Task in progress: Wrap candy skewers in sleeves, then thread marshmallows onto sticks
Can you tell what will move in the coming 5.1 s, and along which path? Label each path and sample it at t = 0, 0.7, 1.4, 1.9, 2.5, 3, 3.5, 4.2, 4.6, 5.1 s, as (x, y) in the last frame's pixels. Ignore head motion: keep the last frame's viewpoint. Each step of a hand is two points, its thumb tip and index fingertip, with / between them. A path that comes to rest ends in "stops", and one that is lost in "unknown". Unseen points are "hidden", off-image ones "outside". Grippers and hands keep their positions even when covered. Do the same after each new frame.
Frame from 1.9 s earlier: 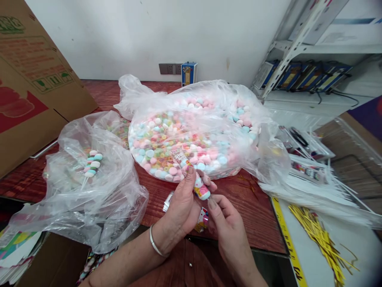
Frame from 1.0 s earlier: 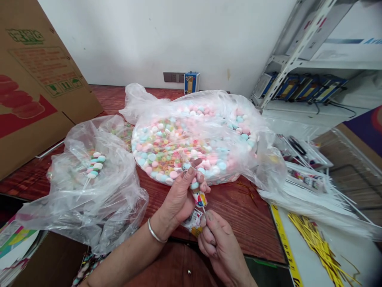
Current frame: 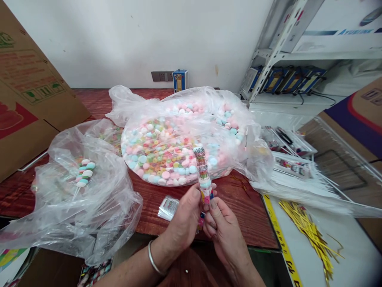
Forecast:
pastel candy skewer in printed sleeve: (204, 173) (213, 185) (201, 188) (212, 210) (209, 213) (214, 210) (218, 199) (225, 187) (220, 181) (219, 194)
gold twist tie: hidden hidden hidden hidden hidden (228, 196) (208, 205) (209, 197) (211, 199) (213, 209)
left hand: (202, 190)/(210, 185) (215, 204)/(220, 201) (199, 200)/(197, 204) (190, 207)/(199, 212) (188, 209)/(197, 213) (195, 207)/(202, 209) (201, 206)/(209, 201) (208, 201)/(213, 196) (210, 196)/(215, 193) (214, 207)/(221, 198)
right hand: (210, 201)/(207, 212) (215, 205)/(212, 217) (248, 198)/(243, 201) (233, 203)/(232, 209) (237, 201)/(235, 198) (232, 200)/(230, 206) (212, 205)/(210, 213) (214, 203)/(211, 206) (208, 202)/(209, 200) (215, 208)/(214, 216)

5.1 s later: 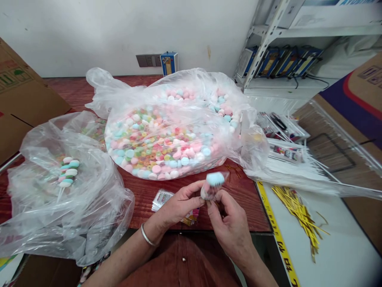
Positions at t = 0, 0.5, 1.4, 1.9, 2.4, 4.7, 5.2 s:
pastel candy skewer in printed sleeve: (212, 185) (211, 243) hidden hidden hidden hidden hidden
blue and white candy skewer: (70, 174) (70, 174) (70, 174) (70, 174) (70, 174) hidden (159, 152)
clear printed candy sleeve: hidden hidden (175, 202) (182, 189) (169, 192) hidden (153, 190)
left hand: (208, 198)/(215, 189) (207, 210)/(228, 215) (138, 249)/(146, 242) (176, 187)/(178, 184) (171, 185)/(169, 192) unknown
right hand: (209, 200)/(208, 208) (213, 207)/(219, 218) (195, 201)/(191, 200) (193, 193)/(196, 184) (185, 193)/(192, 212) unknown

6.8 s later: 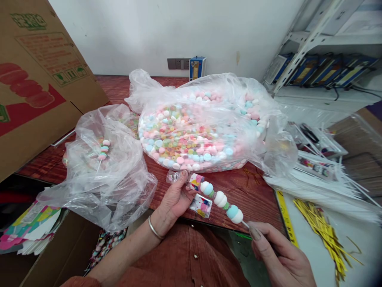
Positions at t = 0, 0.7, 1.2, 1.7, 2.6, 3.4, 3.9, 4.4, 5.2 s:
blue and white candy skewer: (221, 201) (229, 201) (223, 202) (211, 199) (206, 182) (200, 172) (198, 169) (199, 158) (216, 169)
clear printed candy sleeve: (186, 179) (187, 179) (187, 179) (187, 176) (195, 165) (196, 165) (196, 165) (198, 156) (215, 166)
left hand: (189, 170)/(186, 173) (188, 170)/(187, 174) (189, 171)/(188, 174) (192, 168)/(192, 169) (199, 157)/(204, 163) (200, 154)/(207, 156) (192, 151)/(207, 162) (217, 168)/(223, 173) (226, 185)/(230, 185)
right hand: (251, 233)/(241, 228) (260, 235)/(253, 234) (250, 232)/(244, 231) (238, 230)/(234, 224) (218, 202)/(212, 215) (214, 196)/(212, 193) (212, 190)/(210, 206) (212, 187)/(206, 185) (222, 189)/(218, 195)

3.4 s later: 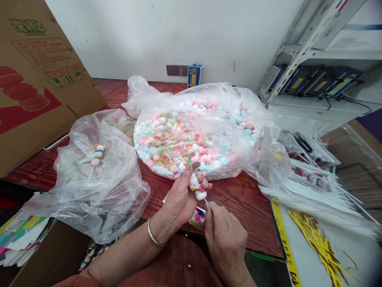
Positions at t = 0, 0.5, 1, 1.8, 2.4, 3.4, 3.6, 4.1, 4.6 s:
blue and white candy skewer: (193, 183) (191, 179) (193, 168) (210, 178) (212, 201) (222, 182) (216, 177) (222, 182) (219, 176)
clear printed candy sleeve: (189, 175) (189, 175) (192, 165) (208, 176) (214, 203) (224, 182) (218, 175) (223, 181) (220, 175)
left hand: (193, 164)/(201, 165) (185, 161)/(201, 171) (210, 179)/(216, 183) (219, 196)/(224, 196) (196, 198)/(201, 205) (210, 191)/(211, 191) (215, 191)/(211, 191) (205, 194)/(213, 186) (210, 189)/(217, 192)
right hand: (207, 207)/(205, 204) (205, 202)/(202, 219) (205, 198)/(199, 196) (216, 200)/(211, 206) (242, 203)/(238, 205) (213, 198)/(211, 204) (210, 196)/(209, 193) (213, 196)/(211, 204) (211, 193)/(208, 195)

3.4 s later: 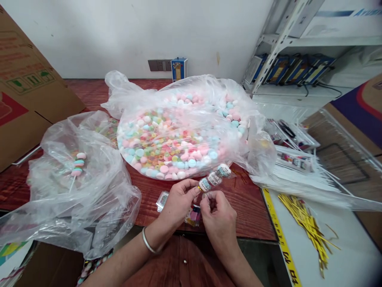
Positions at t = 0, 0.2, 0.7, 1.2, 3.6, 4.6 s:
clear printed candy sleeve: (215, 177) (209, 171) (215, 176) (212, 170) hidden hidden
clear printed candy sleeve: hidden hidden hidden hidden (178, 207) (178, 188)
left hand: (203, 188)/(204, 188) (206, 188)/(203, 188) (198, 191)/(205, 182) (202, 186)/(210, 188) (110, 263)/(116, 249) (176, 183)/(171, 188)
right hand: (206, 195)/(205, 201) (203, 193)/(202, 190) (206, 193)/(204, 200) (204, 190)/(201, 192) (197, 206)/(194, 206) (188, 189)/(191, 200)

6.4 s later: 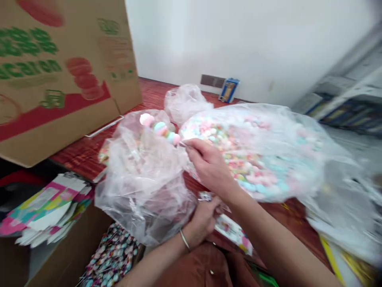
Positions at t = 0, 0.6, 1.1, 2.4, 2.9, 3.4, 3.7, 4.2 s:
pink and blue candy skewer: (160, 129) (284, 233) (298, 248) (296, 251) (303, 251) (298, 250) (297, 249) (289, 252)
clear printed candy sleeve: hidden (226, 201) (235, 204) stops
right hand: (186, 152)/(180, 155) (319, 277)/(305, 262) outside/(325, 280) outside outside outside outside (330, 285)/outside

